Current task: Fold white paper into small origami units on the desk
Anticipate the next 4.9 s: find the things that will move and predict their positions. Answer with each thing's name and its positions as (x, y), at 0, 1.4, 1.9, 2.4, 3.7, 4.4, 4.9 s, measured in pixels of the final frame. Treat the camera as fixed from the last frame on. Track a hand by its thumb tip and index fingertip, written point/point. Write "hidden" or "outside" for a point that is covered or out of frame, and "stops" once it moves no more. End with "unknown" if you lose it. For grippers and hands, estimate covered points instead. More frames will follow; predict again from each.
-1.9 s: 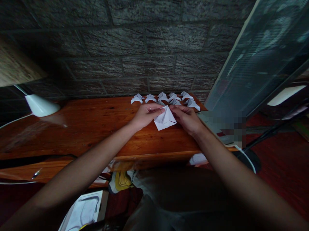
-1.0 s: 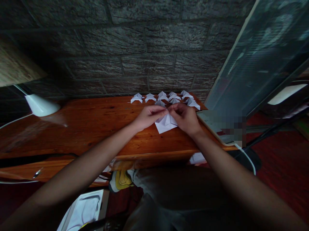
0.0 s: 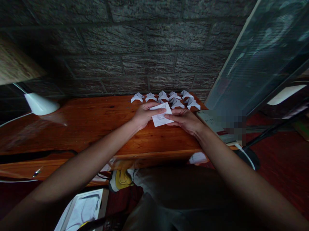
white folded origami paper: (162, 115) (162, 109) (163, 108) (165, 116) (156, 108) (159, 106) (161, 106)
left hand: (167, 110)/(164, 106) (165, 108)/(164, 104) (164, 111)/(163, 105) (167, 117)/(164, 112) (160, 99)/(156, 101) (156, 94)/(157, 99) (163, 104)/(160, 103)
right hand: (165, 116)/(164, 114) (163, 114)/(165, 113) (164, 112)/(166, 113) (169, 106)/(168, 107) (161, 111)/(163, 120) (165, 107)/(165, 117) (160, 113)/(162, 118)

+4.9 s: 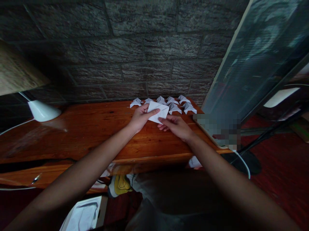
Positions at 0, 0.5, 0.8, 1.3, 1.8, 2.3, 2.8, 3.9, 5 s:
white folded origami paper: (158, 112) (161, 121) (161, 122) (161, 121) (161, 122) (158, 119) (159, 118) (156, 116) (153, 119)
left hand: (160, 110)/(157, 108) (163, 116)/(161, 116) (162, 116)/(161, 114) (160, 117)/(160, 112) (158, 114)/(159, 111) (160, 110)/(158, 111) (162, 112)/(159, 111) (161, 110)/(159, 111) (157, 105)/(154, 113)
right hand: (157, 118)/(159, 122) (163, 115)/(163, 113) (162, 117)/(163, 114) (163, 117)/(164, 112) (165, 116)/(162, 114) (159, 116)/(159, 113) (160, 115)/(162, 113) (160, 114)/(167, 123) (158, 120)/(166, 126)

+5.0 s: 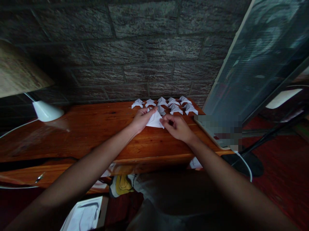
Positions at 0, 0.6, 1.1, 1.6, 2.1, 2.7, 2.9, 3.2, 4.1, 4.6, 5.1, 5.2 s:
white folded origami paper: (155, 119) (160, 117) (161, 117) (161, 117) (164, 117) (161, 118) (160, 118) (161, 119) (160, 119) (163, 120) stops
left hand: (159, 106)/(156, 114) (161, 112)/(159, 106) (160, 110)/(158, 109) (159, 110)/(157, 108) (163, 110)/(161, 109) (163, 119)/(164, 112) (162, 119)/(164, 113) (159, 119)/(164, 111) (162, 117)/(160, 116) (162, 119)/(161, 117) stops
right hand: (160, 121)/(168, 127) (167, 114)/(168, 112) (165, 119)/(166, 115) (167, 117)/(166, 110) (170, 112)/(169, 111) (166, 110)/(166, 114) (164, 112)/(166, 115) (164, 112)/(166, 115) (166, 120)/(165, 119) (166, 119)/(167, 118) (165, 119)/(167, 113) (165, 118)/(166, 112)

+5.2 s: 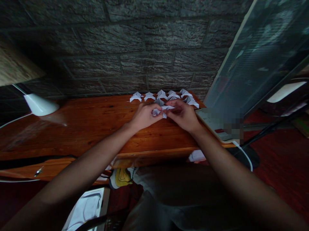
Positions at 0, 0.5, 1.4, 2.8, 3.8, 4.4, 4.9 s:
white folded origami paper: (163, 111) (165, 113) (166, 114) (166, 114) (166, 116) stops

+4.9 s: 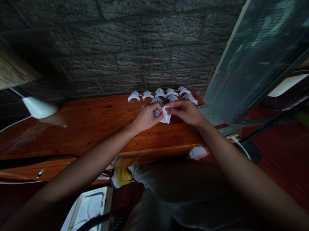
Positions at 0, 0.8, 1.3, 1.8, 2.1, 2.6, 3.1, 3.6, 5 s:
white folded origami paper: (165, 115) (164, 113) (164, 112) (166, 111) (167, 111) (164, 111) (166, 113) (164, 106) (168, 105)
left hand: (162, 115)/(161, 114) (162, 107)/(162, 107) (163, 107)/(161, 107) (170, 102)/(162, 107) (169, 104)/(162, 109) (166, 105)/(162, 104) (169, 110)/(166, 109) (166, 103)/(161, 103) (162, 114)/(163, 112)
right hand: (165, 110)/(163, 108) (164, 106)/(165, 105) (165, 104)/(167, 97) (166, 109)/(167, 107) (166, 110)/(167, 107) (165, 113)/(166, 109) (167, 114)/(170, 105) (161, 116)/(159, 114) (165, 112)/(166, 115)

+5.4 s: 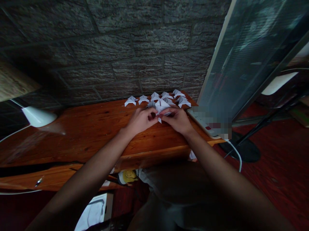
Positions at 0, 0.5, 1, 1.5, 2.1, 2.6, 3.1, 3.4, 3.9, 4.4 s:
white folded origami paper: (161, 109) (161, 108) (162, 108) (163, 109) (165, 109) (164, 109) (164, 109) (163, 107) (164, 109) (166, 113)
left hand: (157, 118)/(158, 115) (156, 116)/(157, 115) (156, 117)/(157, 116) (158, 115)/(158, 115) (159, 114)/(159, 115) (159, 113)/(160, 113) (161, 113)/(159, 109) (161, 111)/(159, 108) (162, 111)/(160, 111) (164, 115)/(162, 114)
right hand: (160, 115)/(159, 114) (159, 115)/(159, 114) (162, 114)/(161, 115) (159, 112)/(163, 110) (160, 113)/(165, 105) (161, 113)/(164, 106) (161, 111)/(164, 106) (161, 108)/(161, 106) (161, 109)/(163, 106) (162, 112)/(162, 111)

